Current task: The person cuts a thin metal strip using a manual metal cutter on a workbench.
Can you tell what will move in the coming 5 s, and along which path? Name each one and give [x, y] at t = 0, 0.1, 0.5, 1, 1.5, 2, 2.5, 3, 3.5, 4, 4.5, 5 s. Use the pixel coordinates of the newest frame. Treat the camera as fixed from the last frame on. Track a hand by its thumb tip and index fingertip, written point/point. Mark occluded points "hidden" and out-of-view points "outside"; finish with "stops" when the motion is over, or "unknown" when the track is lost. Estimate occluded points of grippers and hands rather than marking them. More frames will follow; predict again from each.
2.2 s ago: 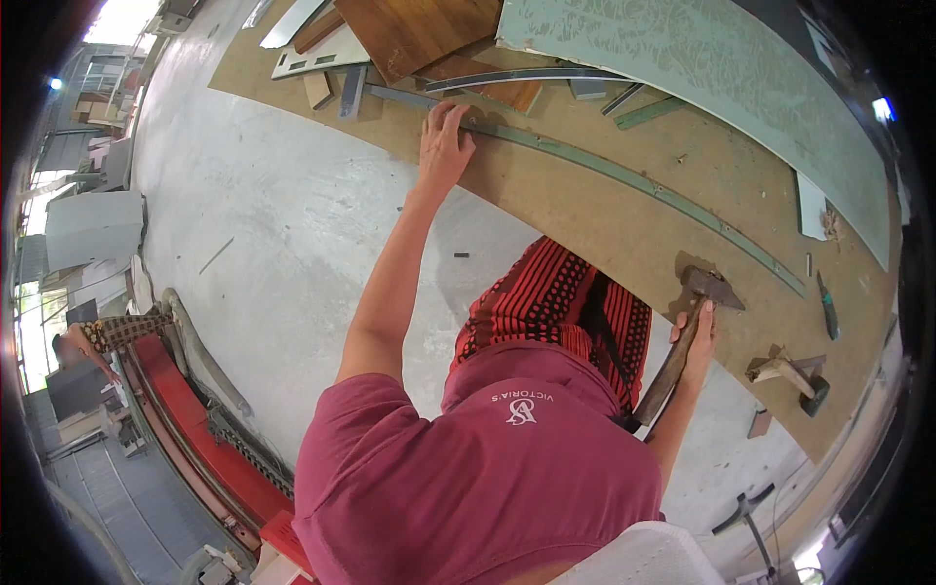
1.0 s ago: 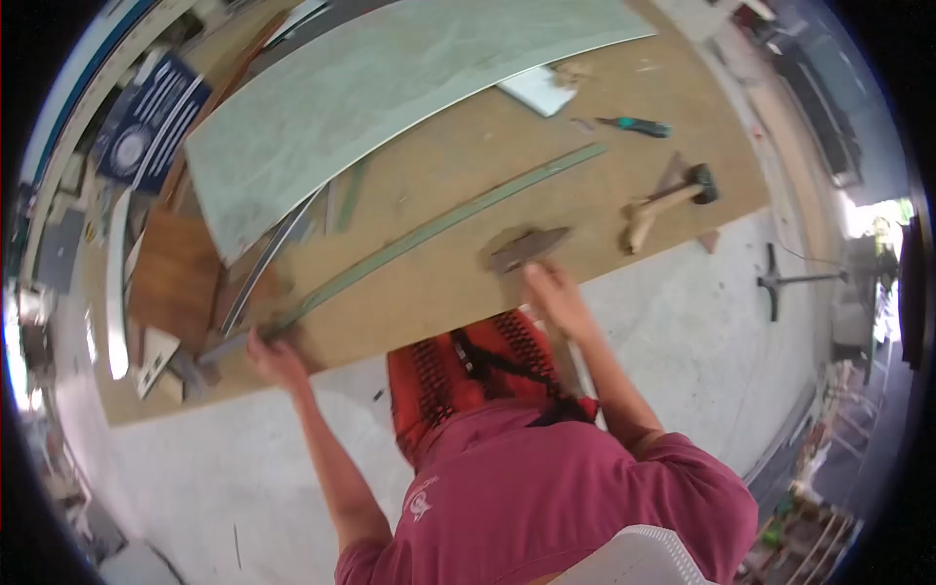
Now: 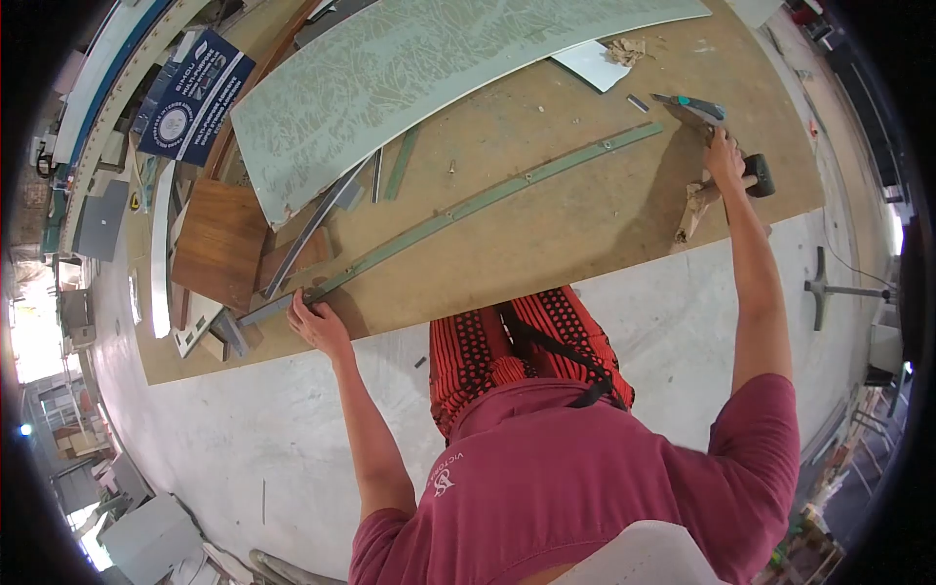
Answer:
pointed steel hammer with wooden handle: [717, 143] [711, 134] [692, 124] [706, 136] stops
long green strip with nails: [471, 206] [471, 207] [472, 200] [471, 197] [478, 195] [488, 191] stops
large pale green patterned sheet: [431, 61] [431, 61] [431, 61] [431, 61] [431, 61] [431, 61] [431, 61] [431, 61] [431, 61] [431, 61] [441, 43] [443, 27]
left hand: [314, 308]/[299, 292] [314, 308]/[299, 291] [313, 306]/[295, 294] [316, 304]/[301, 292] [324, 310]/[307, 298] [341, 308]/[324, 299] [330, 289]/[315, 272] [366, 281]/[356, 269] [293, 305]/[286, 294] [312, 224]/[304, 217] [295, 202]/[295, 199] [266, 169]/[269, 167]
right hand: [710, 148]/[719, 129] [708, 140]/[717, 125] [673, 123]/[688, 100] [513, 194]/[505, 170] [520, 189]/[516, 164] [532, 181]/[530, 153] [511, 252]/[507, 235] [480, 265]/[475, 259] [480, 265]/[474, 260] [485, 264]/[480, 257] stops

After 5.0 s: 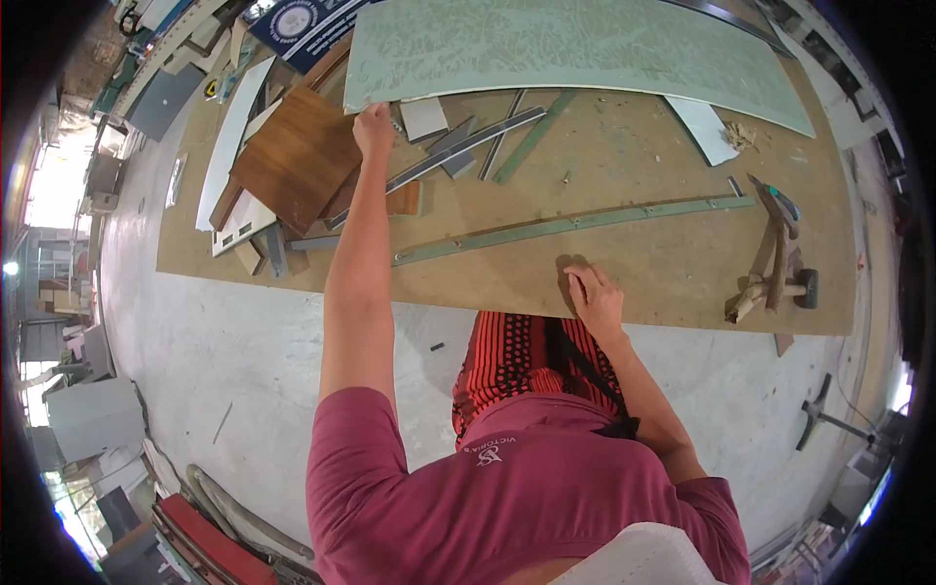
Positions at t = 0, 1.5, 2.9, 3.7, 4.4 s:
long dark strip with silver edges: [439, 158] [434, 158] [559, 150] stops
black mallet with wooden handle: [791, 290] [791, 290] [791, 290] [816, 284] [810, 284]
left hand: [382, 104]/[384, 103] [426, 177]/[417, 158] [589, 203]/[586, 182] [575, 301]/[575, 290] [574, 299]/[573, 286]
right hand: [573, 277]/[572, 272] [571, 277]/[568, 270] [794, 312]/[794, 317] [808, 290]/[813, 295] [765, 261]/[782, 257]

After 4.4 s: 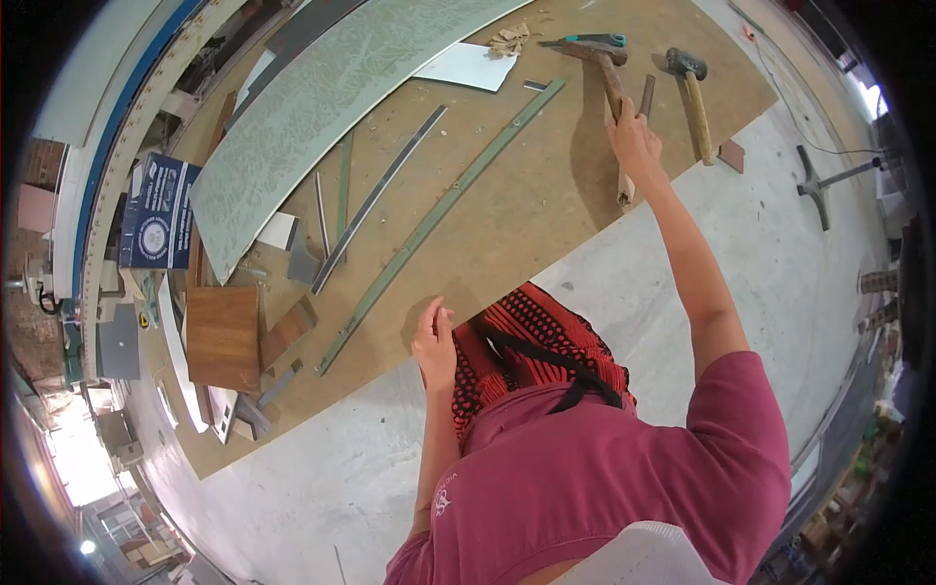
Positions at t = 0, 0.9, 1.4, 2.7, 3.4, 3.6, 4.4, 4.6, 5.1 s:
pointed steel hammer with wooden handle: [611, 88] [582, 72] stops
long dark strip with silver edges: [371, 197] [371, 197] [373, 199] [429, 293] [438, 284] stops
flat metal file with wrapped handle: [643, 108] [623, 189] [549, 252] [557, 284] [557, 286] [559, 285] [546, 270] [558, 281] [566, 279]
left hand: [443, 311]/[439, 300] [431, 317]/[424, 306] [346, 246]/[334, 238] [411, 324]/[396, 307] [487, 224]/[480, 224] stops
right hand: [609, 121]/[625, 101] [613, 220]/[616, 216] [546, 294]/[549, 278] [578, 323]/[568, 293] [581, 329]/[570, 297] [582, 326]/[571, 295] [575, 309]/[560, 283] [583, 320]/[570, 292] [592, 316]/[577, 289]

